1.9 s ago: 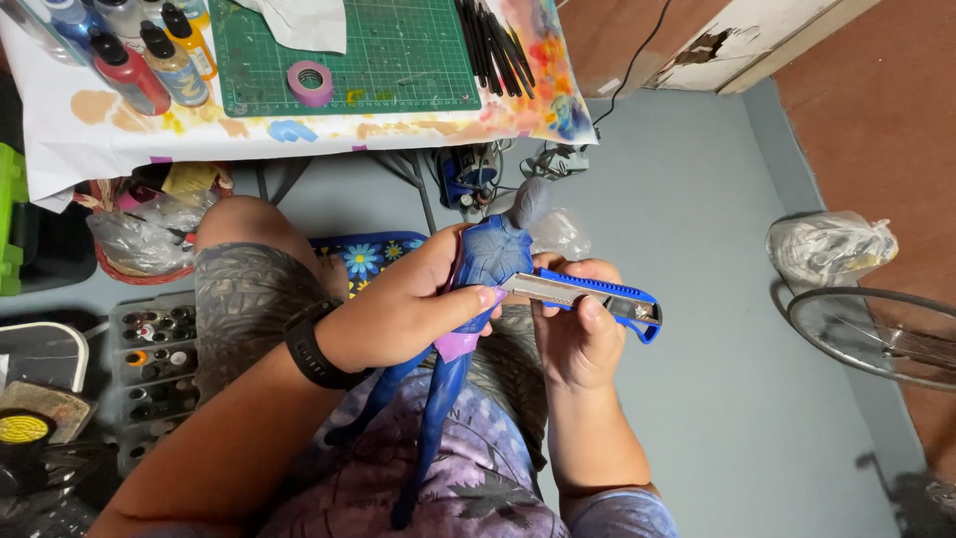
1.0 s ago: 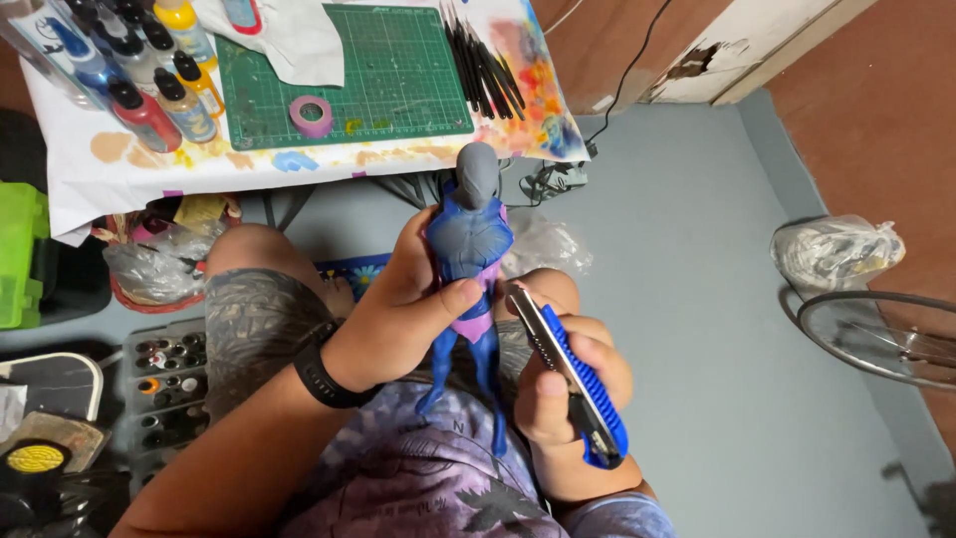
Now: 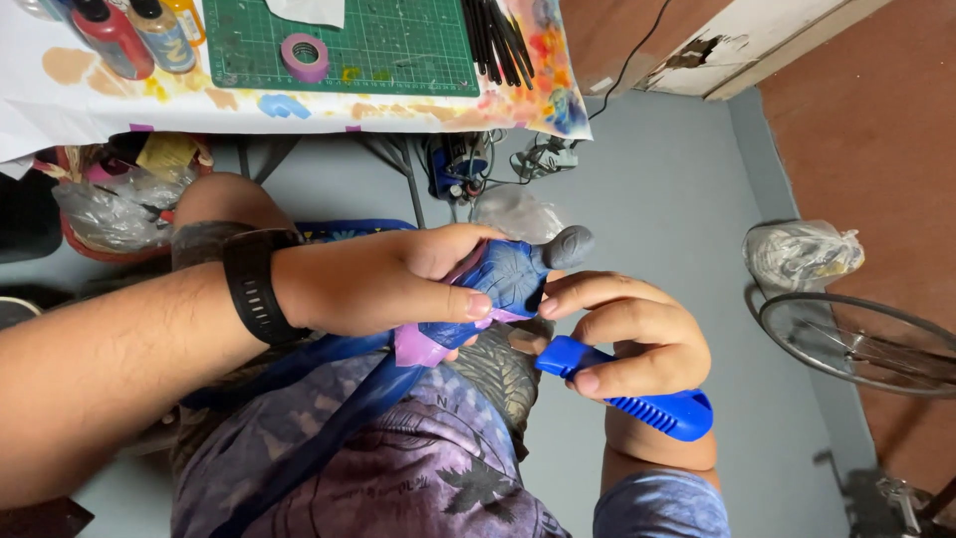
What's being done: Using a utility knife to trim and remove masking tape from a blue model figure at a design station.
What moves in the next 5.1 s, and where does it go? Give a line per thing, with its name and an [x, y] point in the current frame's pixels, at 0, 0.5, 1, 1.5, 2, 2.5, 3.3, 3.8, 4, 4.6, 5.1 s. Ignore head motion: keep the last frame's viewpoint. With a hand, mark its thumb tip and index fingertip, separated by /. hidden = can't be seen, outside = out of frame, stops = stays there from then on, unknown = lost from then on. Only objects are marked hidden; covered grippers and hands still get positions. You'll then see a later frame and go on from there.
blue model figure: [441, 332] [434, 337] [431, 343] [429, 349] [427, 354] [427, 357] [428, 359] [426, 359] [425, 359] [423, 356] [421, 345]
blue utility knife: [620, 387] [608, 383] [608, 381] [609, 382] [608, 394] [605, 403] [603, 406] [601, 404] [601, 404] [599, 403] [619, 392]
left hand: [482, 304]/[527, 253] [478, 311]/[506, 255] [471, 321]/[512, 269] [472, 325]/[510, 276] [472, 330]/[506, 261] [472, 333]/[504, 260] [471, 334]/[503, 258] [471, 335]/[501, 262] [471, 335]/[500, 260] [469, 333]/[501, 263] [463, 317]/[497, 266]
right hand: [587, 383]/[582, 384] [553, 375]/[567, 384] [576, 377]/[558, 382] [574, 377]/[558, 386] [571, 389]/[560, 395] [567, 396]/[558, 401] [565, 397]/[555, 399] [571, 405]/[555, 399] [569, 406]/[557, 401] [570, 405]/[555, 397] [578, 389]/[583, 376]

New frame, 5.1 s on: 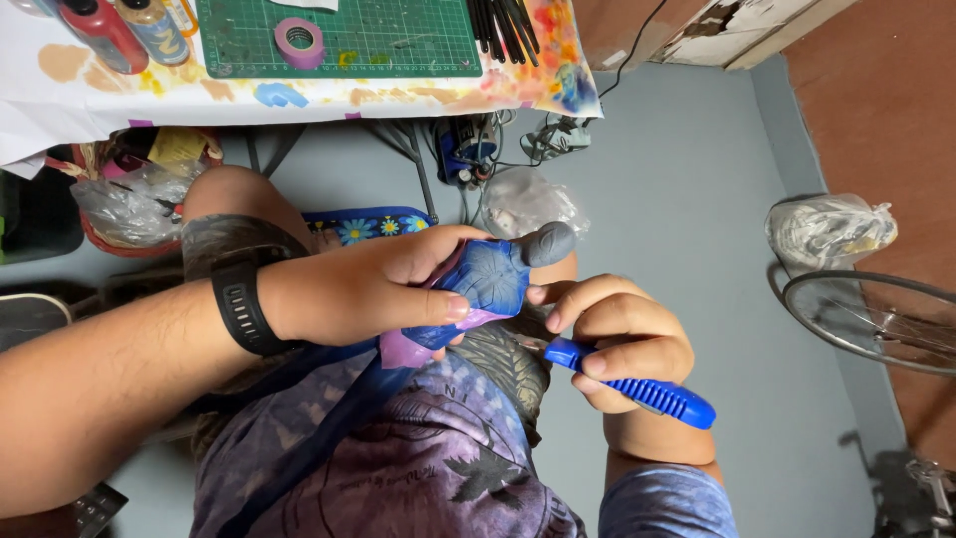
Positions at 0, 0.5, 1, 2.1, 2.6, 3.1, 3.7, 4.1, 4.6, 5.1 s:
blue model figure: [424, 335] [424, 325] [419, 325] [419, 321] [425, 300] [432, 307] [425, 296] [399, 246] [401, 189] [410, 184]
blue utility knife: [627, 381] [607, 317] [589, 298] [593, 291] [613, 310] [654, 249] [582, 217] [585, 252] [561, 297] [550, 316]
left hand: [465, 305]/[501, 251] [464, 302]/[489, 235] [445, 321]/[484, 250] [450, 311]/[482, 236] [453, 277]/[483, 215] [461, 292]/[484, 225] [450, 258]/[487, 236] [404, 257]/[453, 209] [454, 232]/[427, 169] [455, 236]/[441, 162]
right hand: [584, 379]/[589, 365] [577, 328]/[575, 291] [553, 304]/[551, 275] [577, 302]/[564, 268] [590, 313]/[601, 276] [626, 235]/[663, 208] [537, 216]/[573, 173] [554, 231]/[598, 211] [538, 272]/[584, 272] [524, 287]/[569, 295]

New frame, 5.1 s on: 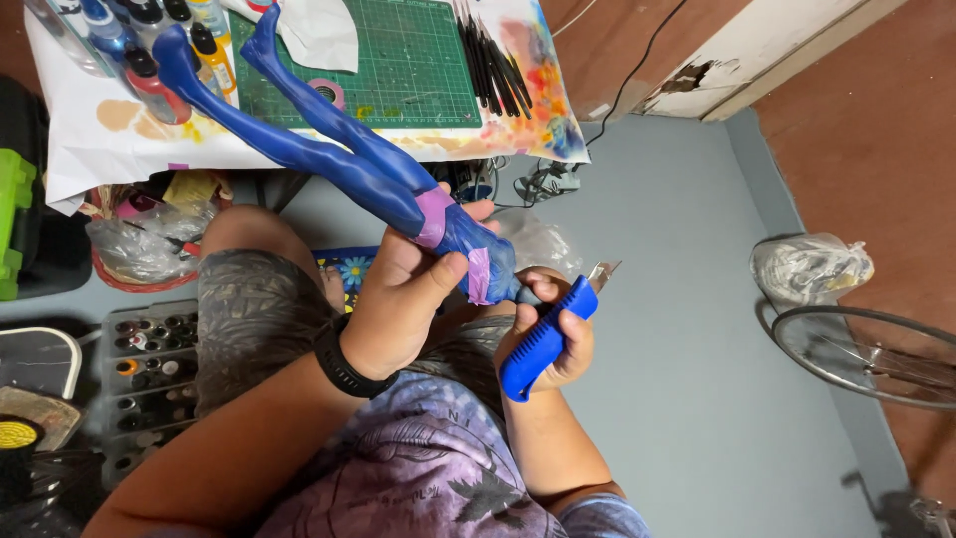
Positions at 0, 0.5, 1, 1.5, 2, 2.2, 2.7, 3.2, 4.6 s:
blue model figure: [424, 214] [431, 216] [439, 226] [441, 230] [441, 229] [439, 228] [435, 226] [428, 223] [452, 266]
blue utility knife: [550, 333] [633, 350] [586, 363] [561, 374] [555, 372] [555, 372] [555, 374] [594, 345] [522, 309]
left hand: [464, 258]/[452, 195] [467, 275]/[461, 219] [471, 276]/[466, 229] [472, 280]/[467, 228] [470, 278]/[462, 223] [470, 278]/[461, 222] [468, 276]/[454, 224] [463, 277]/[453, 215] [488, 309]/[477, 225]
right hand: [526, 307]/[567, 314] [627, 350]/[631, 311] [568, 361]/[572, 326] [544, 365]/[552, 335] [534, 359]/[542, 332] [535, 360]/[542, 332] [535, 358]/[543, 334] [590, 356]/[602, 307] [486, 281]/[513, 270]

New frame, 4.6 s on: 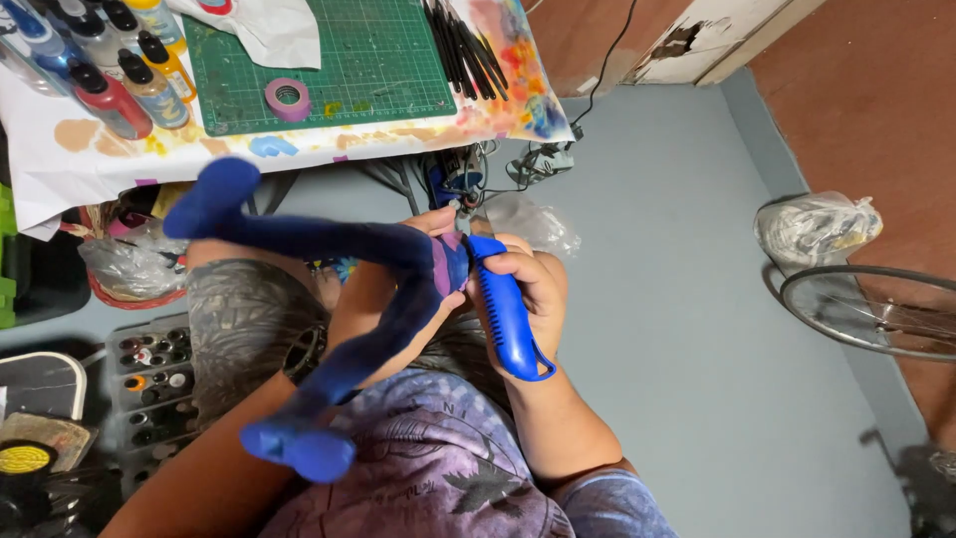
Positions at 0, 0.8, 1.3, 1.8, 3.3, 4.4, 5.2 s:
blue model figure: [429, 265] [424, 258] [421, 254] [421, 255] [417, 258] [354, 255] [315, 202]
blue utility knife: [503, 303] [502, 301] [502, 300] [502, 300] [500, 310] [488, 114] [439, 81]
left hand: [470, 305]/[452, 220] [452, 281]/[443, 241] [460, 288]/[447, 272] [458, 289]/[443, 277] [457, 289]/[448, 228] [391, 284]/[381, 227] [362, 245]/[365, 180]
right hand: [465, 277]/[491, 263] [468, 271]/[490, 261] [465, 272]/[488, 261] [461, 276]/[485, 264] [464, 288]/[485, 270] [463, 95]/[482, 72] [429, 67]/[429, 51]

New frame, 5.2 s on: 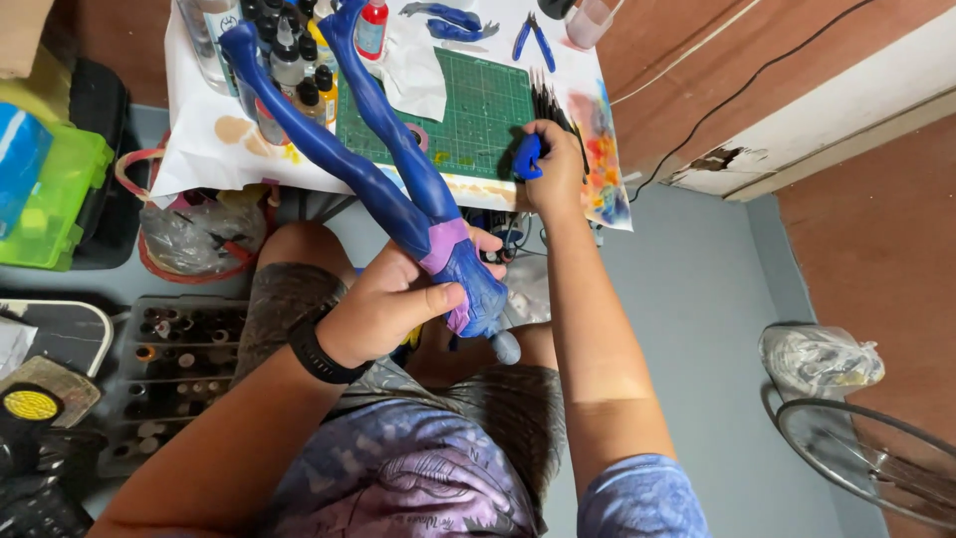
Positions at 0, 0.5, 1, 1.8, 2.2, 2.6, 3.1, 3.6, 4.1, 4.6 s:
blue model figure: [438, 244] [436, 252] [463, 277] [524, 338] [528, 343] [525, 348] [520, 343] [531, 354] [534, 358] [536, 361]
blue utility knife: [529, 155] [606, 163] [582, 309] [679, 303] [623, 339] [612, 336] [604, 331] [610, 338] [624, 342] [634, 347]
left hand: [470, 291]/[483, 234] [471, 290]/[479, 241] [521, 304]/[488, 254] [530, 368]/[548, 306] [523, 355]/[541, 301] [523, 358]/[539, 301] [516, 352]/[532, 296] [530, 363]/[547, 304] [527, 371]/[539, 311] [521, 370]/[536, 310]
right hand: [524, 142]/[528, 129] [571, 145]/[589, 135] [550, 289]/[581, 271] [639, 284]/[688, 253] [571, 337]/[631, 294] [563, 337]/[623, 295] [565, 332]/[620, 289] [568, 336]/[619, 296] [577, 345]/[623, 298] [591, 346]/[630, 297]

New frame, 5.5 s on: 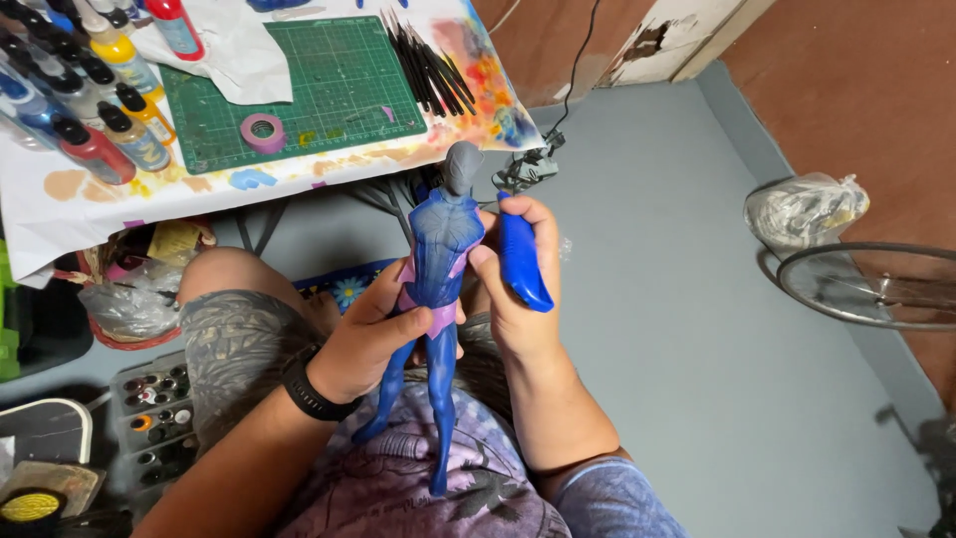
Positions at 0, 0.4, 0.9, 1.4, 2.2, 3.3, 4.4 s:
blue model figure: [433, 302] [417, 297] [420, 299] [416, 303] [430, 314] [406, 284] [402, 294]
blue utility knife: [520, 257] [567, 253] [608, 268] [616, 280] [516, 259] [540, 263] [482, 260]
left hand: [443, 311]/[456, 251] [412, 300]/[432, 260] [417, 307]/[439, 263] [409, 309]/[436, 269] [444, 325]/[457, 266] [420, 297]/[410, 238] [391, 304]/[414, 263]
right hand: [476, 249]/[510, 208] [575, 245]/[556, 214] [603, 250]/[598, 223] [607, 263]/[617, 228] [468, 258]/[511, 209] [513, 255]/[534, 219] [427, 252]/[472, 197]

